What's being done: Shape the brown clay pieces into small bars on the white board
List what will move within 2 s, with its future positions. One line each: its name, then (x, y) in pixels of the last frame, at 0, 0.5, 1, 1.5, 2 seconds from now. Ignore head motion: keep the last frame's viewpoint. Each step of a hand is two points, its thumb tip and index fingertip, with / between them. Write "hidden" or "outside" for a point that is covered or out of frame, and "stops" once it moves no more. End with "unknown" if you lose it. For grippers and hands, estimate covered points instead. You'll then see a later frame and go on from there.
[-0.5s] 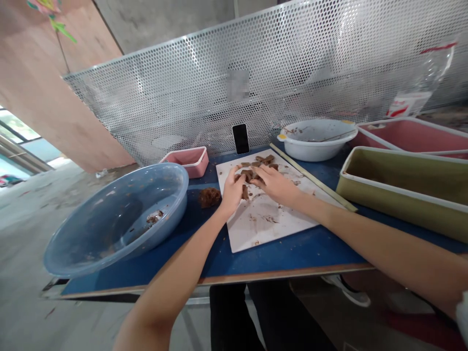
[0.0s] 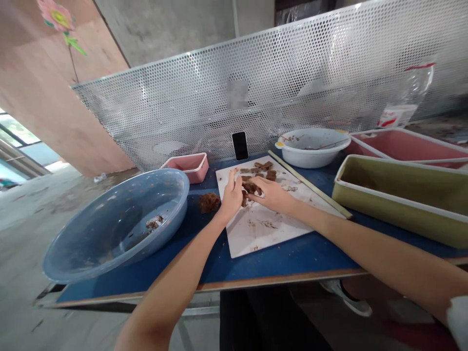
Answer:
left hand: (243, 173)/(240, 169) (238, 181)/(239, 173) (236, 185)/(238, 178) (245, 176)/(250, 186) (255, 176)/(255, 184)
right hand: (246, 194)/(245, 188) (246, 186)/(251, 188) (249, 187)/(252, 189) (244, 195)/(247, 186) (242, 206)/(253, 183)

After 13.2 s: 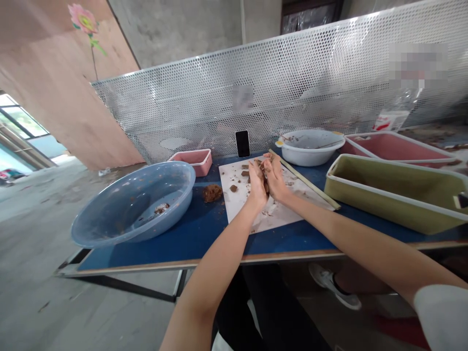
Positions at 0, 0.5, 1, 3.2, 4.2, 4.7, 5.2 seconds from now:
brown clay lump: (265, 180) (269, 180) (268, 174) (252, 175) (251, 177) (248, 177) (247, 177)
left hand: (249, 162)/(259, 154) (254, 158)/(267, 155) (260, 158)/(268, 159) (240, 162)/(241, 165) (241, 168)/(242, 167) (241, 169)/(242, 168) unknown

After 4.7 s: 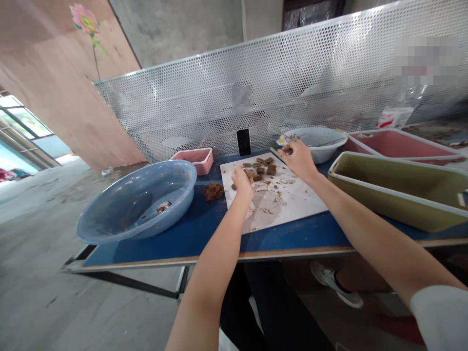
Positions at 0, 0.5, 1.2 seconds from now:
right hand: (279, 150)/(282, 153) (277, 158)/(284, 161) (269, 166)/(271, 163)

